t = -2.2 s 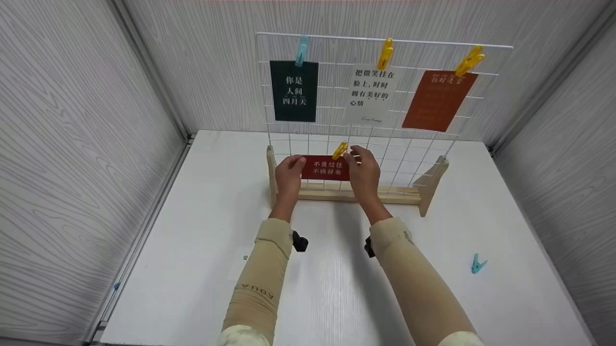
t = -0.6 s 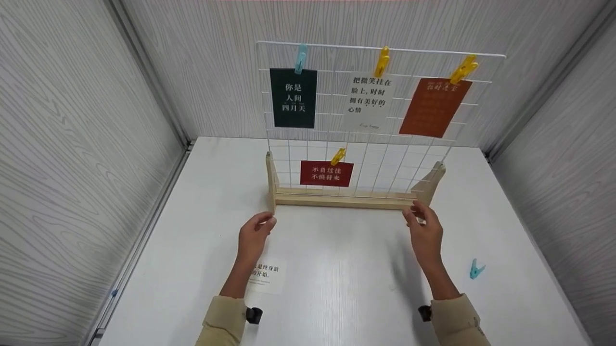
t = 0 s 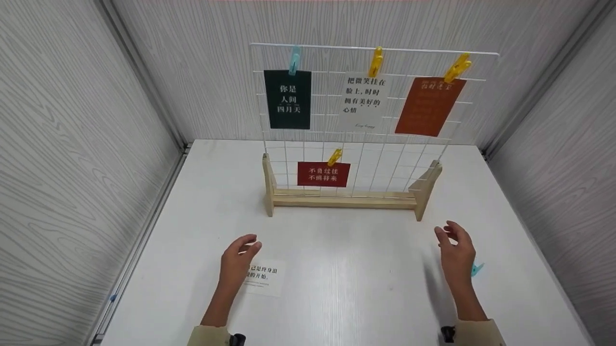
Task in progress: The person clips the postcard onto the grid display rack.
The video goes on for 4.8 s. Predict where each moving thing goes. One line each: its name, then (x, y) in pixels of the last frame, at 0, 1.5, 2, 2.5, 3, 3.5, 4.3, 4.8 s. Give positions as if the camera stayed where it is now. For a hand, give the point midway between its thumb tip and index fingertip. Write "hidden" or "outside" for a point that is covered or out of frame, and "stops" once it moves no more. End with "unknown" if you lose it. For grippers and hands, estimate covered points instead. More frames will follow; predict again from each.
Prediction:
left hand: (254, 234) (238, 251) (242, 252) (242, 252) (240, 254) (239, 253) (239, 256) (242, 258)
right hand: (438, 219) (476, 245) (471, 249) (473, 252) (470, 256) stops

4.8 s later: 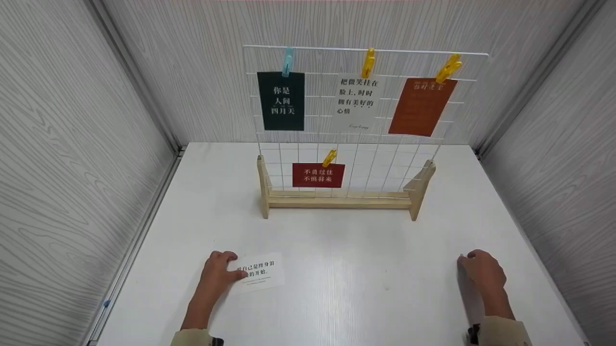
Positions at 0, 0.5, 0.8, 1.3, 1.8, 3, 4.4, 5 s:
white postcard with black text: (257, 272) (257, 270) (259, 270) (266, 272) (272, 270) (288, 272) (311, 275) (324, 274)
light blue clothespin: hidden hidden (458, 253) (458, 245) (457, 237) (448, 238) (441, 236) (437, 231)
left hand: (238, 260) (235, 259) (235, 254) (237, 252) (243, 255) (259, 258) (283, 259) (296, 258)
right hand: (461, 252) (462, 251) (459, 248) (456, 234) (451, 231) (446, 224) (437, 221) (436, 216)

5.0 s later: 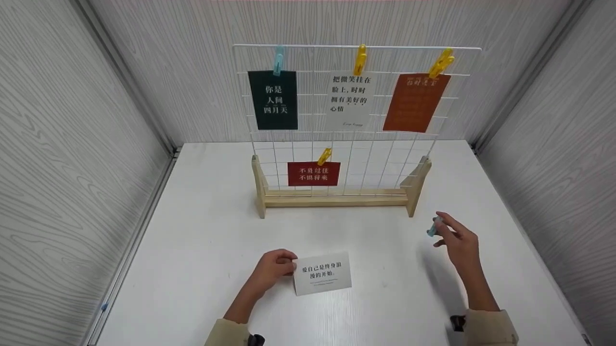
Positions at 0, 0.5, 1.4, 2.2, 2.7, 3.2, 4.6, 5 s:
white postcard with black text: (321, 273) (332, 273) (351, 257) (366, 221) (372, 205) (380, 191) (378, 177) (377, 176)
light blue clothespin: (434, 227) (435, 229) (427, 221) (418, 210) (413, 199) (405, 187) (389, 161) (386, 160)
left hand: (293, 257) (305, 255) (324, 237) (339, 204) (346, 189) (353, 174) (352, 159) (351, 158)
right hand: (433, 212) (433, 212) (426, 208) (420, 198) (415, 189) (407, 177) (391, 152) (388, 151)

